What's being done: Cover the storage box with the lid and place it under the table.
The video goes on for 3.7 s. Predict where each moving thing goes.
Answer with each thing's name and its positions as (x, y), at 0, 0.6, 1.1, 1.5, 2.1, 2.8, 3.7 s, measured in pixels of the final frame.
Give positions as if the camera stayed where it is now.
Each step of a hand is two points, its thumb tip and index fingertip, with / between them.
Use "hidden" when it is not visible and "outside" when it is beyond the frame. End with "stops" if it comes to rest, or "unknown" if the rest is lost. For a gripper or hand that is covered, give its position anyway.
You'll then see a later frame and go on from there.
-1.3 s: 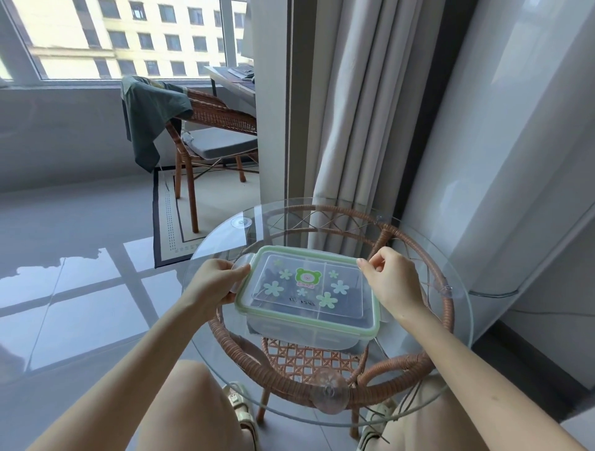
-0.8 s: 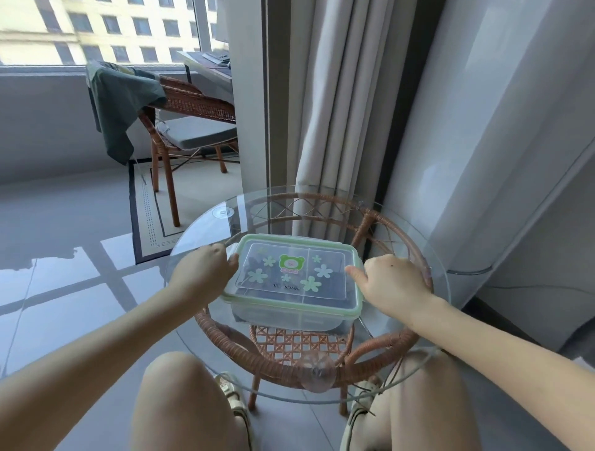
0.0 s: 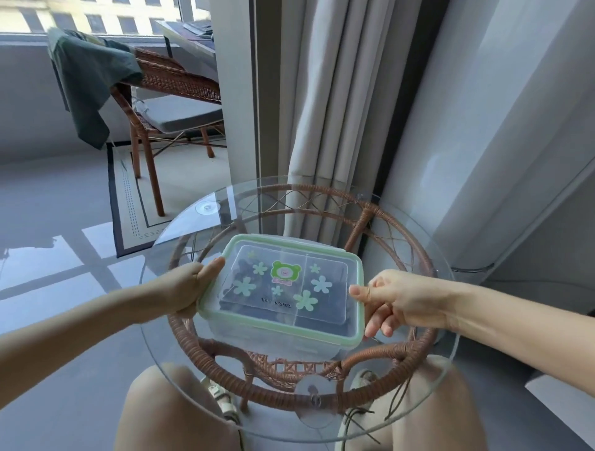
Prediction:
clear plastic storage box with green-rimmed floral lid: (284, 292) (289, 292) (294, 292) (288, 290) (111, 324) (154, 310) (296, 310)
left hand: (230, 258)/(216, 301) (256, 274)/(215, 314) (249, 271)/(235, 314) (248, 263)/(244, 304) (49, 378)/(39, 357) (122, 326)/(116, 322) (274, 310)/(264, 304)
right hand: (344, 289)/(345, 317) (321, 272)/(353, 290) (326, 267)/(355, 290) (317, 293)/(326, 307) (173, 343)/(179, 363) (310, 254)/(316, 246) (309, 254)/(318, 250)

